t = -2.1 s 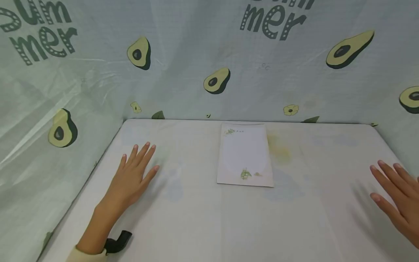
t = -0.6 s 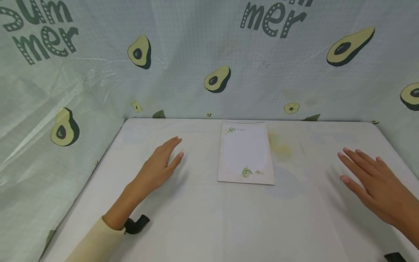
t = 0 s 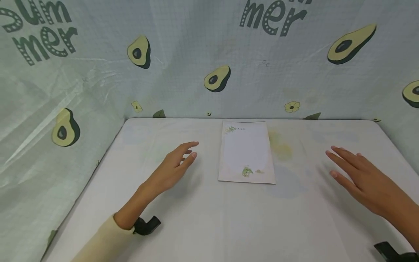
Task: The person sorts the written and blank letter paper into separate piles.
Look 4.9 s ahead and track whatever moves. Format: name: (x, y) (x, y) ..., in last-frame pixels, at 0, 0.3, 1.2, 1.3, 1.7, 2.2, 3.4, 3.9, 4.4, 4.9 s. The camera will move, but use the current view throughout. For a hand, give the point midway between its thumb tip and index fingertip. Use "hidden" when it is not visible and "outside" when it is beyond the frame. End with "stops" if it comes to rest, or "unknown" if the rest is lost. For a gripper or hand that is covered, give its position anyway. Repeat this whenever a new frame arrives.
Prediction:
left hand: (195, 149) (201, 149) (202, 148) (203, 148) (209, 149) (212, 147) (219, 147) stops
right hand: (326, 163) (321, 163) (298, 165) (295, 163) (287, 156) (278, 151) (268, 146) stops

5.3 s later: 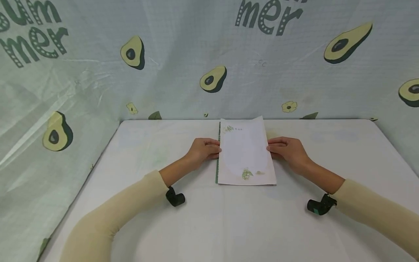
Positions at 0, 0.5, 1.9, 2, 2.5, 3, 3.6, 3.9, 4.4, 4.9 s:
pale pink letter paper with floral motifs: (244, 151) (244, 150) (253, 140) (254, 140) (263, 140) (273, 142) (280, 144) (284, 142) (290, 142) (295, 142)
left hand: (218, 147) (217, 146) (223, 138) (225, 137) (232, 138) (242, 139) (250, 139) (253, 139) (258, 139) (263, 137)
right hand: (265, 144) (266, 143) (275, 140) (277, 140) (287, 140) (298, 140) (305, 141) (310, 140) (318, 140) (323, 140)

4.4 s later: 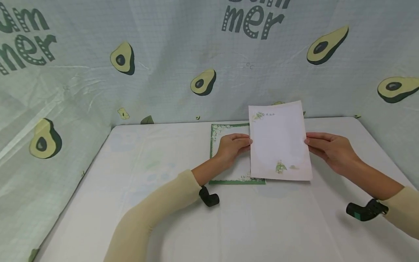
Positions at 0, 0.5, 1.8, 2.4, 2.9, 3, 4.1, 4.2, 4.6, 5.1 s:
pale pink letter paper with floral motifs: (279, 140) (284, 141) (294, 143) (292, 146) (294, 149) stops
left hand: (248, 139) (253, 137) (265, 140) (265, 142) (266, 146) (266, 146) (247, 141) (239, 140) (213, 138) (203, 145)
right hand: (304, 138) (309, 138) (314, 138) (313, 141) (313, 143) (313, 143) (317, 143) (317, 141) (302, 139) (268, 149)

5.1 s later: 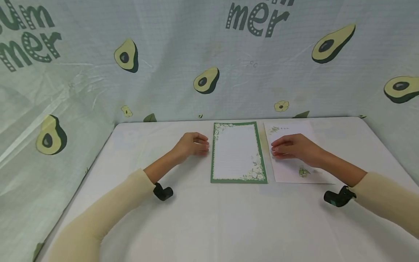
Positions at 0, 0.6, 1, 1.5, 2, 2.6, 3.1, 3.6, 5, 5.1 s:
left hand: (206, 144) (209, 147) (210, 148) (213, 147) (215, 145) (215, 145) (215, 145) (217, 145) (214, 145) (213, 144)
right hand: (271, 148) (259, 150) (260, 150) (261, 148) (260, 146) (260, 146) (261, 146) (260, 148) (258, 145) (257, 144)

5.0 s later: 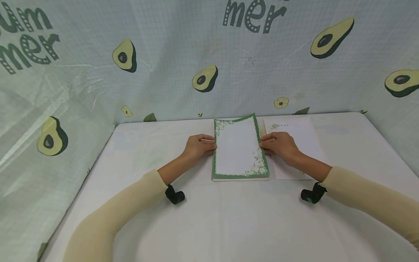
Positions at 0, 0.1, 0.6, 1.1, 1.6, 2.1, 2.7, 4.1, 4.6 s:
green-bordered letter paper: (238, 148) (238, 147) (239, 145) (238, 142) (235, 141) (234, 139) (228, 137) (224, 135) (219, 135)
left hand: (213, 143) (212, 143) (213, 142) (211, 140) (208, 140) (208, 139) (202, 138) (195, 137) (191, 138)
right hand: (258, 142) (257, 142) (259, 140) (259, 138) (257, 138) (257, 137) (251, 136) (248, 136) (245, 137)

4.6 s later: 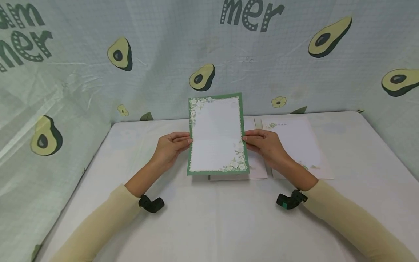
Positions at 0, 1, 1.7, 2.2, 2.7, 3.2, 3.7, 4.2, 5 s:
green-bordered letter paper: (217, 135) (204, 133) (194, 134) (188, 135) (184, 136) (183, 137) (181, 138) (181, 141) (181, 143)
left hand: (188, 138) (177, 138) (167, 137) (160, 137) (157, 138) (155, 138) stops
right hand: (242, 136) (230, 134) (219, 135) (212, 136) (208, 136) (207, 137) (206, 138) stops

